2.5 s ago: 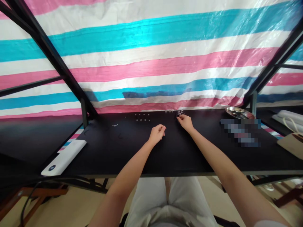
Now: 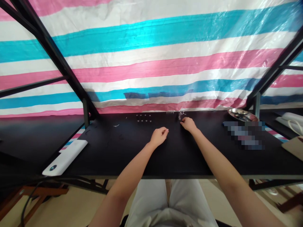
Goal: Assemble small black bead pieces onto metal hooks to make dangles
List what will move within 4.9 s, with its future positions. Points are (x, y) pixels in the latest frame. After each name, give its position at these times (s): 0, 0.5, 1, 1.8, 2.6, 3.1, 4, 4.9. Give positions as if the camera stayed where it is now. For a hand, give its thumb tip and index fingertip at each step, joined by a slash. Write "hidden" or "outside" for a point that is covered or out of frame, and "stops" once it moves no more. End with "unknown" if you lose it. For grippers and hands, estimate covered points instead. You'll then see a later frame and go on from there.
small black bead dangle piece: (150, 118) (150, 118) (150, 115) (166, 127) (169, 125) (168, 129) (172, 129) (179, 119)
left hand: (168, 130)/(168, 134) (158, 126)/(153, 118) (152, 120)/(152, 116) (166, 128)/(164, 126) (165, 126)/(163, 124) (169, 130)/(168, 129) (164, 128)/(165, 128) (168, 136)/(168, 130)
right hand: (181, 123)/(182, 122) (174, 132)/(173, 133) (173, 132)/(173, 133) (171, 127)/(171, 126) (177, 123)/(176, 123) (170, 131)/(169, 130) (171, 130)/(173, 132) (178, 121)/(178, 122)

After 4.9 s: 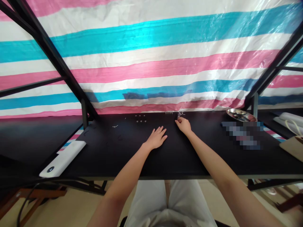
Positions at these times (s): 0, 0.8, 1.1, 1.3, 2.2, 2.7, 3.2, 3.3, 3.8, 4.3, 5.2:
small black bead dangle piece: (145, 118) (145, 118) (145, 118) (145, 118) (145, 118) (145, 118) (145, 118) (145, 118) (145, 118) (145, 120) (167, 123)
right hand: (176, 121)/(177, 122) (176, 122)/(177, 122) (179, 122)/(178, 122) (180, 122)/(179, 121) (179, 121)/(179, 121) (179, 122)/(180, 122) (180, 124)/(181, 125) (180, 124)/(181, 126) (179, 124)/(181, 126) (179, 124)/(180, 126) (170, 124)/(169, 125)

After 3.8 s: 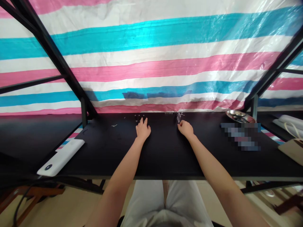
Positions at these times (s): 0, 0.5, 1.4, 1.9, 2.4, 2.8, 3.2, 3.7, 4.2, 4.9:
small black bead dangle piece: (144, 118) (144, 119) (166, 123) (166, 125) (165, 125) (165, 125) (165, 124) (164, 124) (164, 124) (167, 121)
left hand: (149, 126)/(147, 118) (150, 125)/(147, 119) (168, 132)/(169, 123) (166, 129)/(167, 128) (163, 125)/(161, 125) (162, 125)/(161, 124) (162, 125)/(161, 125) (161, 124)/(160, 125) (160, 124)/(160, 124) (157, 122)/(156, 124)
right hand: (179, 125)/(180, 127) (179, 125)/(180, 126) (169, 125)/(169, 125) (170, 125)/(170, 125) (169, 125)/(169, 126) (169, 125)/(169, 125) (170, 126)/(169, 125) (170, 126)/(168, 125) (170, 126)/(168, 125) (174, 123)/(173, 122)

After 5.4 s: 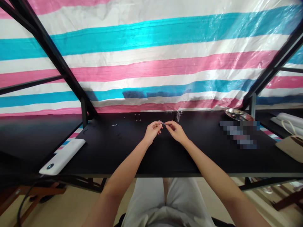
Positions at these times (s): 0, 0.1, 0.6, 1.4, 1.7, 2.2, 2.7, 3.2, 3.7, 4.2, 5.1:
small black bead dangle piece: (162, 124) (162, 124) (164, 128) (176, 120) (177, 120) (178, 121) (178, 121) (179, 121) (179, 121) hidden hidden
small black bead dangle piece: (140, 117) (140, 117) (140, 117) (140, 117) (140, 117) (140, 117) (140, 117) (140, 117) (139, 115) (157, 122) (163, 127)
left hand: (162, 126)/(162, 125) (162, 126)/(162, 125) (164, 130)/(166, 127) (164, 131)/(167, 128) (164, 132)/(168, 129) (165, 132)/(168, 131) (165, 132)/(168, 132) (156, 126)/(158, 124) (140, 117)/(139, 114) (155, 123)/(154, 121) (161, 127)/(160, 125)
right hand: (167, 127)/(165, 125) (166, 127)/(165, 126) (164, 132)/(165, 132) (174, 121)/(175, 122) (174, 122)/(175, 122) (179, 123)/(178, 123) (178, 123)/(178, 123) (178, 129)/(179, 128) (168, 132)/(168, 133) (166, 126)/(166, 122) (167, 126)/(167, 125)

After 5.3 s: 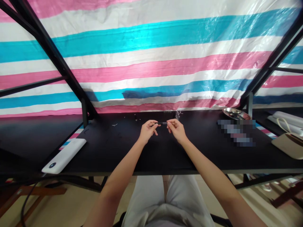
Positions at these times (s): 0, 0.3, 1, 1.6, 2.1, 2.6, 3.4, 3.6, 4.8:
small black bead dangle piece: (162, 124) (163, 126) (163, 131) (174, 123) (175, 122) (177, 123) (178, 123) (177, 124) (177, 122)
left hand: (158, 124)/(157, 123) (162, 128)/(160, 126) (163, 130)/(164, 129) (160, 131)/(164, 129) (160, 132)/(163, 129) (160, 132)/(163, 129) (161, 132)/(163, 130) (160, 132)/(163, 131) (136, 118)/(137, 116)
right hand: (169, 123)/(168, 122) (169, 124)/(167, 124) (161, 135)/(164, 136) (173, 123)/(173, 124) (174, 123)/(174, 124) (177, 125)/(176, 125) (177, 125)/(179, 125) (177, 127)/(179, 128) (173, 129)/(175, 131)

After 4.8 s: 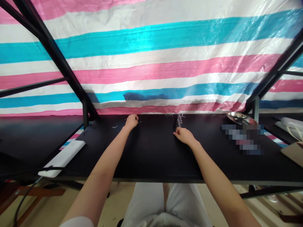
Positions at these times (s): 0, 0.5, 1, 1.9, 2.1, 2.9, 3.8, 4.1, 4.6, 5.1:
small black bead dangle piece: (137, 119) (156, 127) (161, 131) (161, 130) (162, 129) (161, 133) (159, 134) (160, 134) (161, 133) (163, 136)
left hand: (137, 121)/(138, 118) (156, 127)/(154, 126) (161, 131)/(160, 129) (161, 132)/(160, 129) (160, 131)/(159, 128) (164, 135)/(163, 134) (163, 137)/(162, 135) (161, 135)/(161, 133) (161, 134)/(161, 133) (163, 135)/(162, 136)
right hand: (174, 133)/(177, 135) (171, 132)/(172, 133) (164, 132)/(164, 130) (165, 130)/(165, 129) (168, 128)/(168, 127) (163, 133)/(163, 132) (162, 136)/(161, 135) (163, 135)/(162, 135) (164, 134)/(163, 134) (164, 137)/(164, 138)

